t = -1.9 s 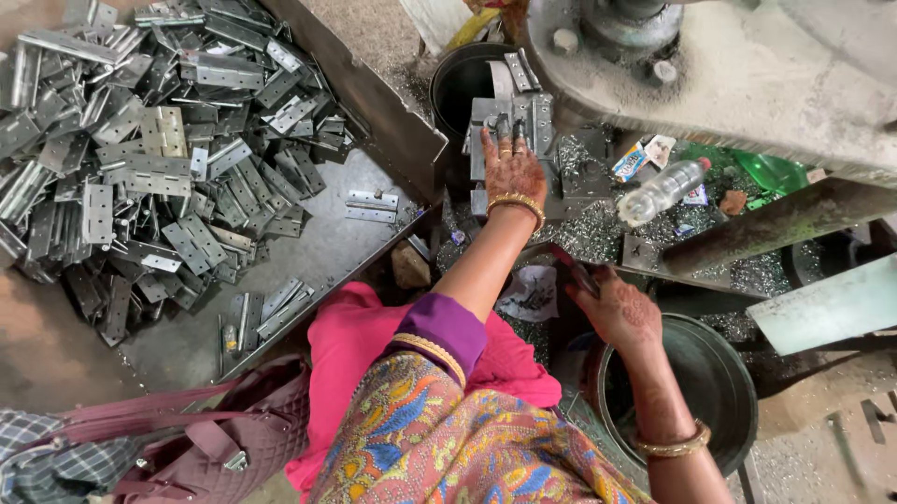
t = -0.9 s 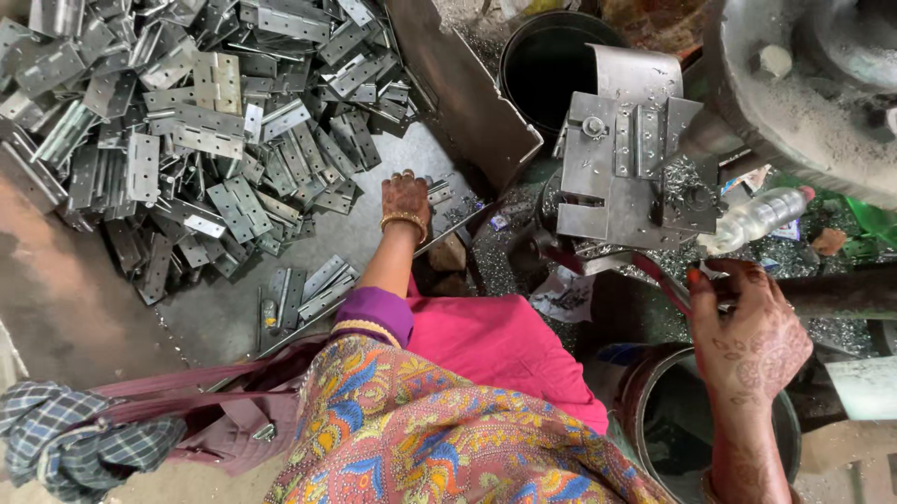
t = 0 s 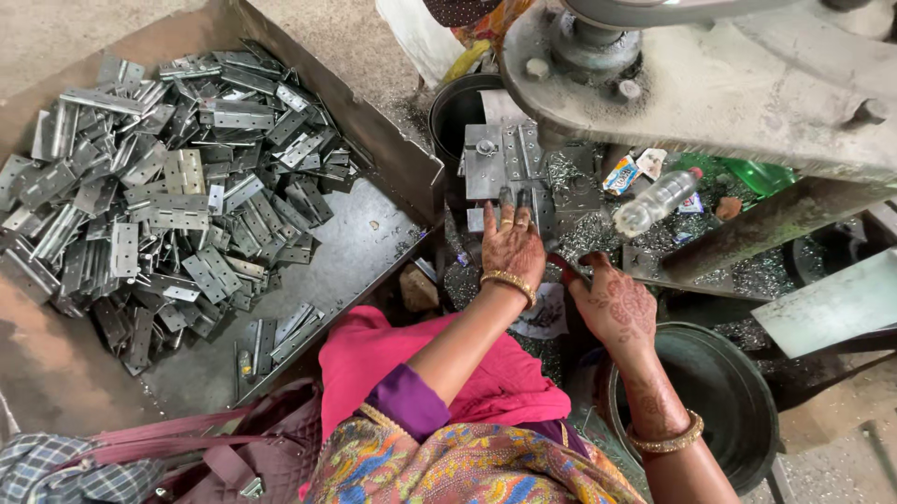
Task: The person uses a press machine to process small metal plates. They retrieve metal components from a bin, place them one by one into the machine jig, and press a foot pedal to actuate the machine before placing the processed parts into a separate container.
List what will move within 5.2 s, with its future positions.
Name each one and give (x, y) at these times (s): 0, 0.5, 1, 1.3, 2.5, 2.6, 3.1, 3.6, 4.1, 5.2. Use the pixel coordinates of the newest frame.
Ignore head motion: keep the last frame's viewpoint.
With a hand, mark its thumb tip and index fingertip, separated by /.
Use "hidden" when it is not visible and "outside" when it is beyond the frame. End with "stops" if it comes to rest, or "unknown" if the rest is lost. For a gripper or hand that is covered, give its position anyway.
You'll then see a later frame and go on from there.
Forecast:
steel hinge with holes: (521, 151) (525, 131) (514, 107) stops
steel hinge with holes: (526, 204) (523, 175) (523, 176) (523, 166) (532, 175) (539, 205) (522, 192) (517, 179) (515, 169) (524, 150)
red metal machine lever: (561, 265) (574, 277) (574, 277) (573, 296) (568, 265) (571, 260) (566, 261) (572, 300) (576, 295) (574, 291)
left hand: (534, 233)/(526, 221) (534, 197)/(521, 183) (532, 195)/(521, 180) (524, 195)/(520, 176) (540, 223)/(524, 186) (533, 244)/(536, 221) (528, 221)/(524, 209) (528, 207)/(521, 191) (527, 198)/(524, 180) (526, 198)/(522, 181)
right hand: (568, 276)/(586, 259) (577, 300)/(600, 293) (578, 301)/(603, 301) (574, 317)/(596, 314) (588, 270)/(612, 249) (587, 261)/(605, 243) (571, 273)/(595, 253) (568, 329)/(592, 328) (574, 313)/(600, 308) (573, 318)/(596, 314)

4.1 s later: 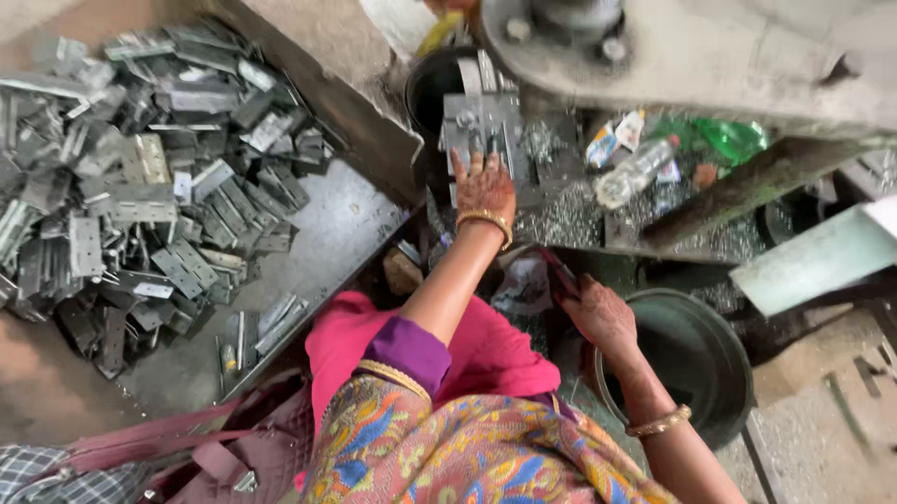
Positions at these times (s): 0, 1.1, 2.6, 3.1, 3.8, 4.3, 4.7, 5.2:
steel hinge with holes: (491, 144) (499, 123) stops
steel hinge with holes: (241, 337) (241, 337) (298, 261) (262, 257) (351, 231) (495, 278) (554, 238) (548, 242)
red metal machine lever: (558, 270) (556, 266) (557, 243) (560, 240) (525, 256) (566, 252) (561, 251) (555, 248)
left hand: (505, 173)/(501, 155) (503, 173)/(499, 156) (326, 261)/(324, 255) (305, 259)/(289, 253) (394, 227)/(383, 220) (501, 267)/(493, 249) (519, 216)/(522, 199) (510, 214)/(511, 220)
right hand: (557, 288)/(583, 282) (556, 293)/(579, 287) (590, 252)/(603, 247) (594, 253)/(604, 246) (515, 269)/(530, 235) (500, 285)/(508, 241) (540, 246)/(542, 210) (558, 247)/(552, 208)

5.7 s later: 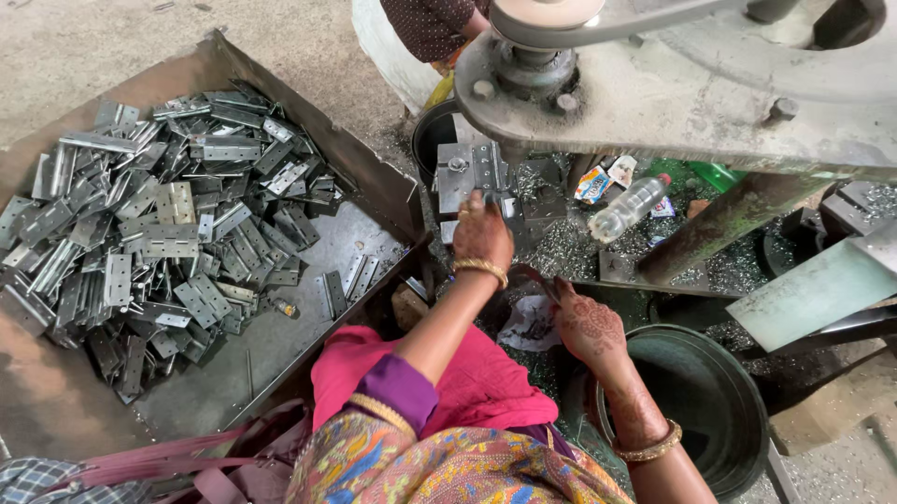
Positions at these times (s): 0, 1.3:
right hand: (555, 307)/(561, 274) (552, 318)/(566, 312)

